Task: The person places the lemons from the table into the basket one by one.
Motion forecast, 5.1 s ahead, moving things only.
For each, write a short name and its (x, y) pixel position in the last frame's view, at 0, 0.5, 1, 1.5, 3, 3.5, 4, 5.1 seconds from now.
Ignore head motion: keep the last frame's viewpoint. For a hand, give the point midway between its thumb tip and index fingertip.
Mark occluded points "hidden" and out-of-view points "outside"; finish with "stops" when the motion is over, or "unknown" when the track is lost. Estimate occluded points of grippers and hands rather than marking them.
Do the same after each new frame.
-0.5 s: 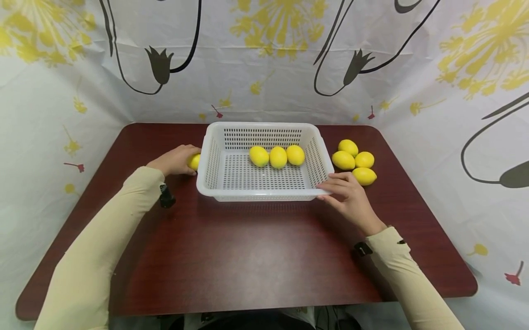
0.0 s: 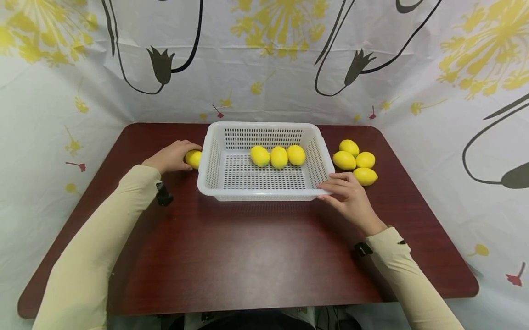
yellow lemon: (193, 159) (195, 161) (197, 164) (194, 163) (185, 139) (191, 133) (202, 127) (236, 130)
left hand: (201, 159) (206, 162) (212, 166) (205, 164) (194, 141) (200, 134) (212, 130) (245, 134)

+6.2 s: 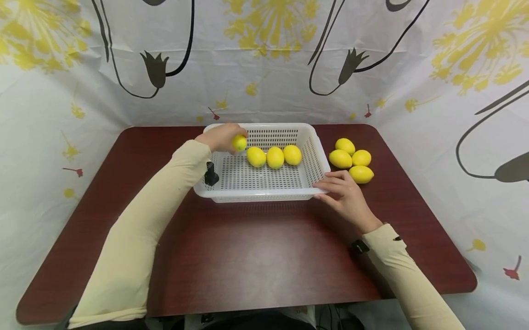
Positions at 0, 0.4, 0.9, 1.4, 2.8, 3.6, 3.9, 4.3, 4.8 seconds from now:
yellow lemon: (238, 143) (239, 150) (242, 153) (242, 155) (239, 160) (225, 162) stops
left hand: (247, 146) (247, 153) (250, 156) (250, 157) (253, 154) (246, 140) (233, 142) (220, 151) (210, 172)

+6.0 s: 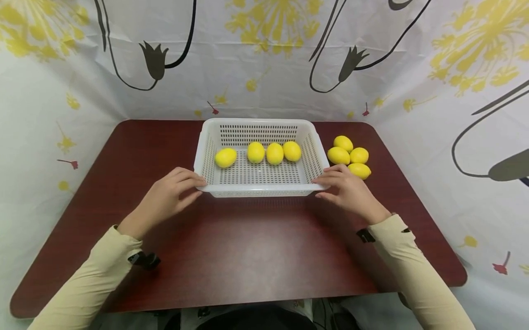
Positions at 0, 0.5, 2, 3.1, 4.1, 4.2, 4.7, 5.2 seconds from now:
yellow lemon: (359, 171) (359, 171) (359, 171) (354, 169) (355, 166) (356, 164) (363, 155) (361, 154)
right hand: (321, 190) (340, 173) (360, 168) (356, 171) (358, 167) (359, 166) (364, 156) (362, 154)

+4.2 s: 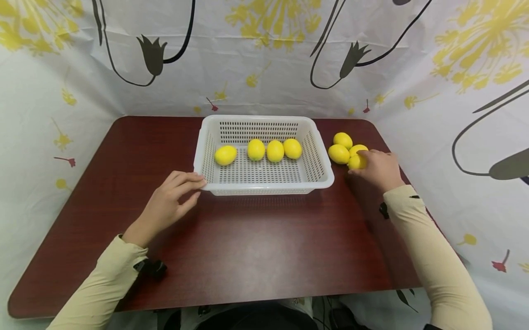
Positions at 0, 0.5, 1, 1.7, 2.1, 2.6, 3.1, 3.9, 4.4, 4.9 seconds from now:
yellow lemon: (358, 162) (365, 153) (363, 152) (361, 149) (354, 143) (337, 131) (309, 127) (269, 133) (252, 138) (243, 141)
right hand: (360, 164) (366, 154) (364, 152) (361, 149) (355, 144) (337, 133) (309, 129) (269, 135) (253, 143) (244, 144)

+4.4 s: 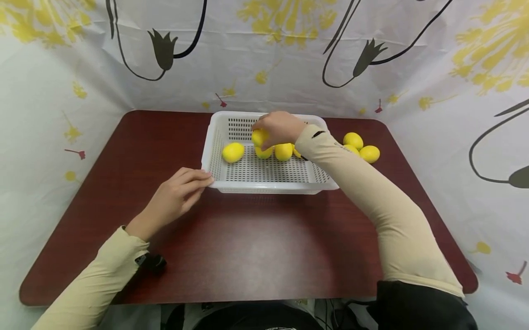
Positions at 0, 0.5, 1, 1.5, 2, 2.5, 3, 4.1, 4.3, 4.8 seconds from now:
yellow lemon: (261, 137) (252, 140) (249, 145) (248, 151) (247, 155) stops
right hand: (262, 141) (253, 142) (251, 147) (250, 154) (249, 160) (249, 161) (250, 162) (250, 155) (251, 152) (254, 141)

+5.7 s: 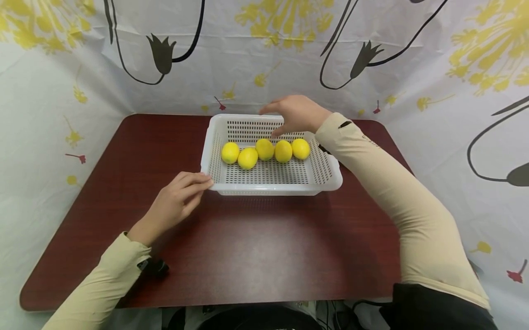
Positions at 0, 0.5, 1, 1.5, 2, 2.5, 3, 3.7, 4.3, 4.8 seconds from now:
right hand: (270, 127) (278, 124) (298, 117) (323, 112) (339, 115) (349, 127) (350, 141) (351, 151) (349, 154) (345, 156)

